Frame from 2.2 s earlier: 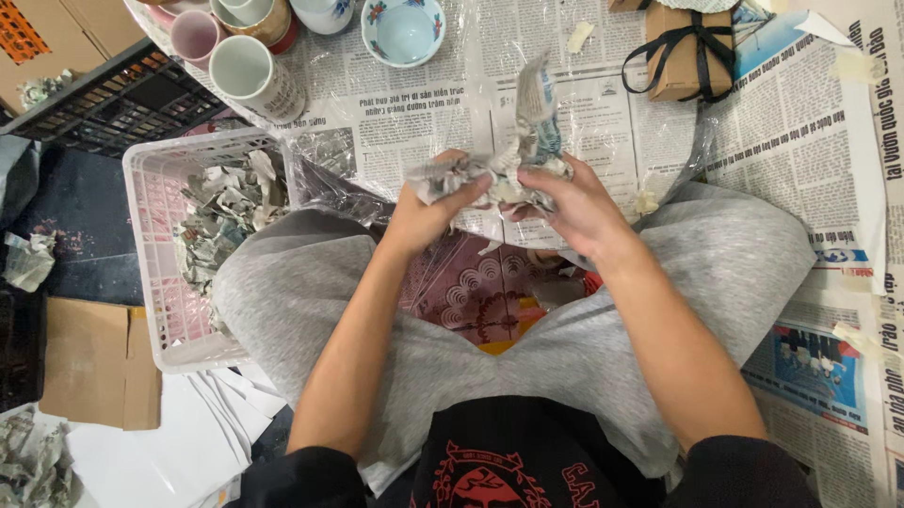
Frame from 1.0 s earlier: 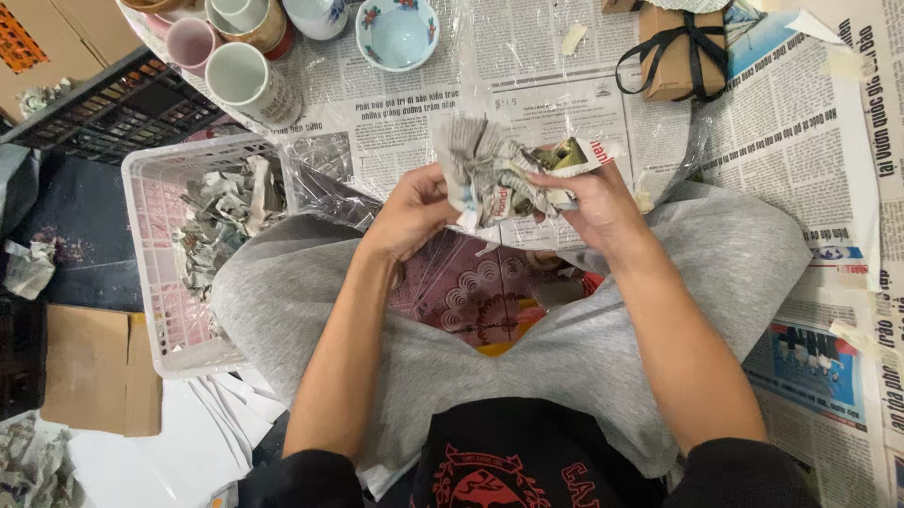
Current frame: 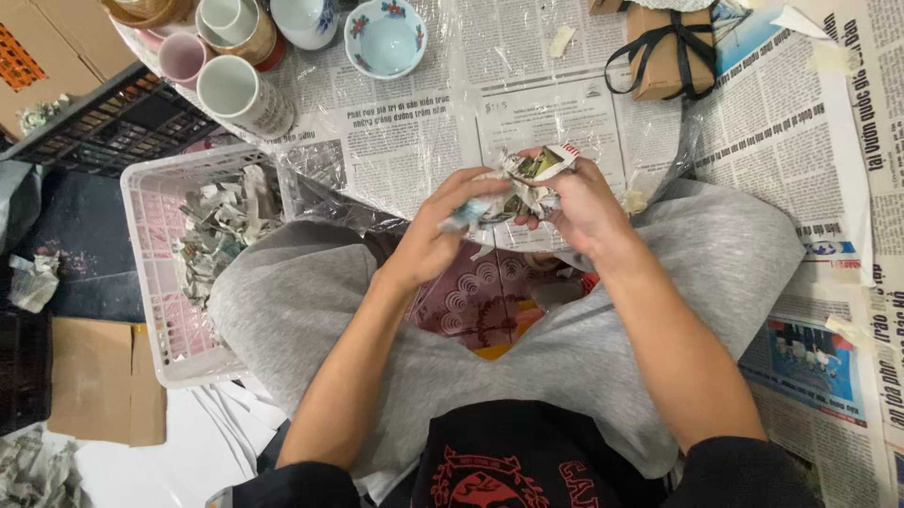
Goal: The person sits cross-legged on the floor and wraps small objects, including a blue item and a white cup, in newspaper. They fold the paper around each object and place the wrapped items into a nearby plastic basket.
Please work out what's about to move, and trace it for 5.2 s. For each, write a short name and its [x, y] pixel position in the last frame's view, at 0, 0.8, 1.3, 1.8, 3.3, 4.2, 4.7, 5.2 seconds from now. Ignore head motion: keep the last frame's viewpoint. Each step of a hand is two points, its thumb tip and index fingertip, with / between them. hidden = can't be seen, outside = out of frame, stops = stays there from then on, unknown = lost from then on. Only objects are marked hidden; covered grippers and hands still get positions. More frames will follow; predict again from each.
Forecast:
small newspaper-wrapped bundle with blue patch: [511, 190] [501, 194] [483, 187] [497, 187] [491, 224] [493, 257] [501, 229] [499, 243]
left hand: [467, 231]/[504, 188] [485, 189]/[481, 177] [476, 146]/[459, 150] [528, 170]/[512, 166] [486, 201]/[497, 175] [472, 256]/[496, 230] [486, 216]/[487, 196] [480, 241]/[483, 224]
right hand: [534, 166]/[518, 156] [523, 179]/[506, 170] [512, 191]/[490, 176] [501, 224]/[505, 198] [483, 278]/[480, 252] [503, 289]/[501, 263] [512, 255]/[513, 225] [508, 264]/[510, 231]

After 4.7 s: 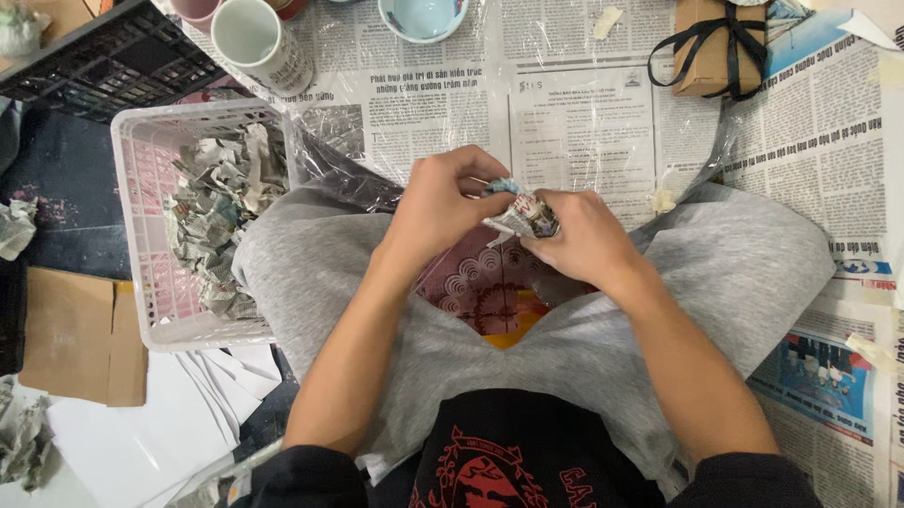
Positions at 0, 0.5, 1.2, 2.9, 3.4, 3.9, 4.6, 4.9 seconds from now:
small newspaper-wrapped bundle with blue patch: [520, 213] [516, 228] [517, 172] outside hidden hidden hidden hidden
crumpled newspaper strip: [258, 167] [258, 167] [258, 167] [258, 167] [258, 167] [258, 167] [258, 167] [241, 192]
left hand: [507, 199]/[509, 178] [497, 224]/[502, 206] [497, 166]/[527, 148] [535, 79]/[523, 57] [516, 96]/[510, 70] [477, 126]/[464, 95] [276, 216]/[235, 214] [274, 221]/[269, 227]
right hand: [527, 241]/[530, 210] [522, 250]/[526, 216] [531, 193]/[539, 160] outside unknown

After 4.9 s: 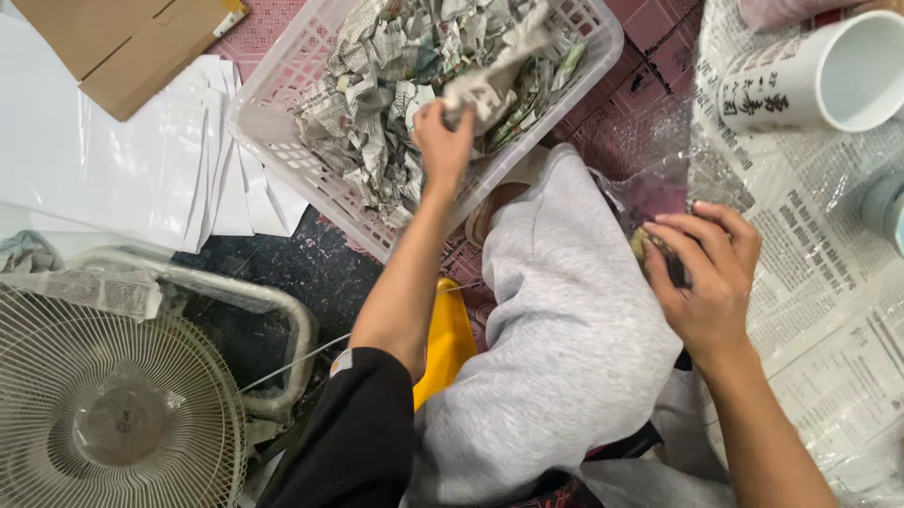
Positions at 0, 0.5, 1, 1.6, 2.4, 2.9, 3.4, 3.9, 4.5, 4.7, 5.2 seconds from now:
newspaper sheet with green photo print: hidden hidden [544, 83] [501, 119] outside outside outside outside outside outside outside
large black-and-white newspaper sheet: hidden hidden hidden [626, 155] outside outside outside [792, 495] [866, 507] [844, 495] outside
crumpled newspaper strip: [494, 73] [433, 94] [573, 153] stops
left hand: [468, 108]/[454, 105] [418, 132]/[411, 122] [518, 110]/[510, 89] [395, 153]/[417, 106] outside outside [894, 448]/outside [818, 356]/[849, 373] [883, 493]/outside outside outside
right hand: [648, 245]/[651, 228] [656, 248]/[658, 234] [646, 252]/[651, 237] [735, 304]/[735, 277] outside outside outside outside outside outside outside

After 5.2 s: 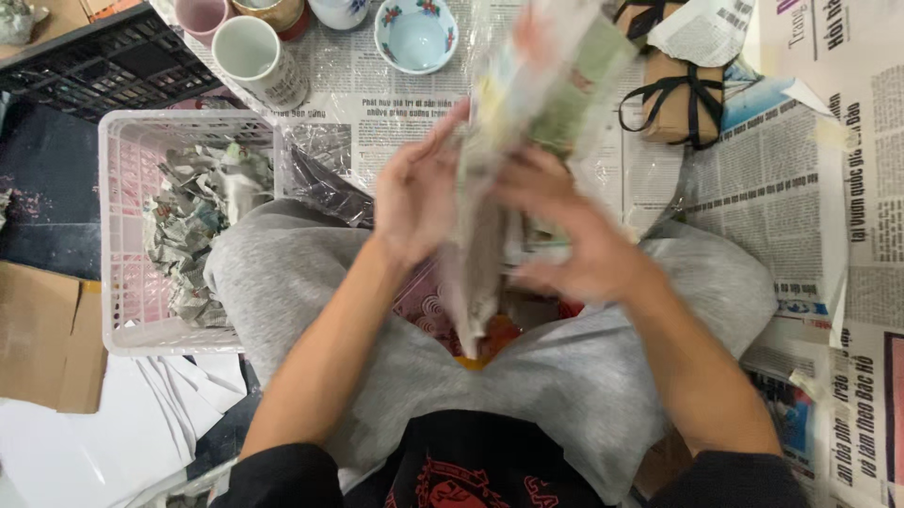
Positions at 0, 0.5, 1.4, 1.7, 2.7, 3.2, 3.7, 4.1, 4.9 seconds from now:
small white cup: hidden hidden hidden hidden hidden hidden [405, 29] [497, 190] [484, 191]
newspaper sheet with green photo print: [551, 99] [566, 119] [573, 112] [486, 140] [477, 171] [463, 177] [495, 183] [505, 166] [521, 174]
large black-and-white newspaper sheet: [487, 212] [468, 165] [484, 182] [475, 156] stops
left hand: [452, 177]/[469, 102] [337, 94]/[395, 83] [399, 195]/[352, 124] [368, 131]/[337, 97] [449, 243]/[409, 159] [438, 244]/[408, 173] [444, 233]/[409, 163] [454, 203]/[445, 174] [463, 216]/[466, 159]
right hand: [515, 281]/[497, 183] [483, 212]/[494, 142] [541, 191]/[496, 149] [531, 215]/[475, 184] unknown

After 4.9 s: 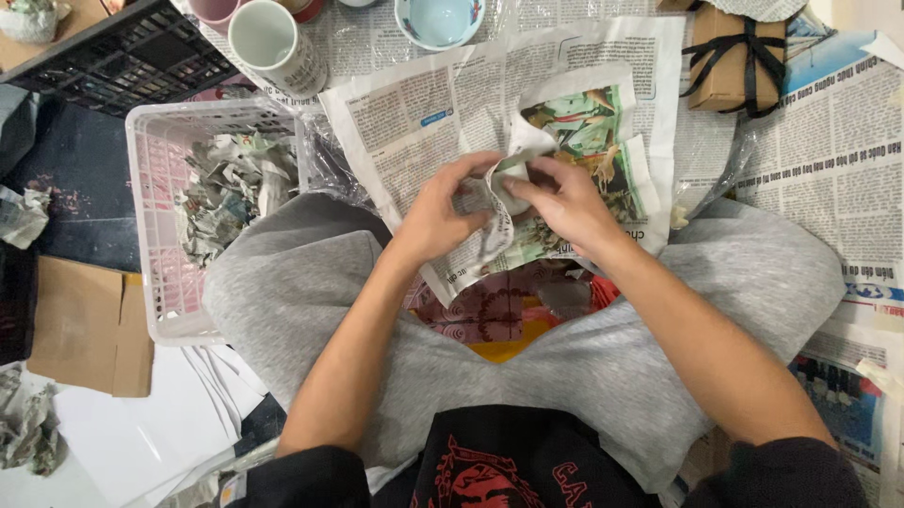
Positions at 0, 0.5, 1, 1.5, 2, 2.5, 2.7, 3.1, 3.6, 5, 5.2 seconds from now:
newspaper sheet with green photo print: [551, 169] [554, 170] [546, 116] [502, 107] [484, 109] [510, 114] [515, 101] [526, 95] [489, 137] [511, 157] [516, 149]
left hand: [489, 215]/[493, 156] [502, 224]/[495, 192] [489, 178]/[486, 162] [512, 181]/[506, 190] [524, 175]/[508, 180] [521, 166]/[465, 141] [517, 168]/[450, 118] [499, 168]/[458, 103] [489, 192]/[490, 178] [486, 215]/[495, 189] [483, 187]/[492, 184]
right hand: [511, 185]/[509, 167] [508, 207]/[515, 141] [567, 152]/[579, 118] [555, 153]/[543, 164] [549, 162]/[550, 121] [549, 155]/[531, 159] [558, 146]/[543, 153] [571, 134]/[557, 129] [537, 164]/[531, 152] [542, 168]/[530, 142] [551, 159]/[537, 138]

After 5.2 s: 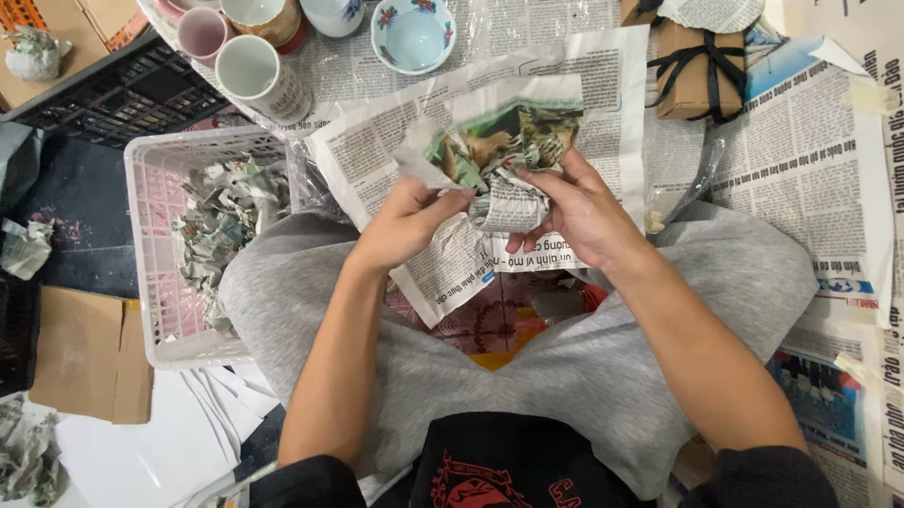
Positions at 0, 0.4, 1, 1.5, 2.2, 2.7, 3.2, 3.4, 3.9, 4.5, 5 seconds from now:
newspaper sheet with green photo print: [497, 162] [493, 187] [498, 209] [492, 161] [496, 185] [496, 183] [503, 204] [506, 196] [521, 193] [507, 206] [496, 212]
left hand: [467, 200]/[477, 196] [475, 206]/[484, 172] [520, 250]/[523, 171] [494, 183]/[465, 147] [473, 218]/[469, 155] [462, 201]/[471, 160] [478, 218]/[496, 176] [481, 197]/[475, 181] [496, 204]/[487, 185] [477, 204]/[477, 192] [463, 232]/[507, 174]
right hand: [530, 170]/[517, 151] [518, 184]/[507, 171] [530, 178]/[525, 167] [510, 202]/[521, 144] [511, 230]/[510, 165] [533, 196]/[524, 164] [535, 187]/[512, 176] [540, 178]/[515, 163] [546, 170]/[530, 165] [507, 222]/[513, 199] [500, 241]/[499, 155]

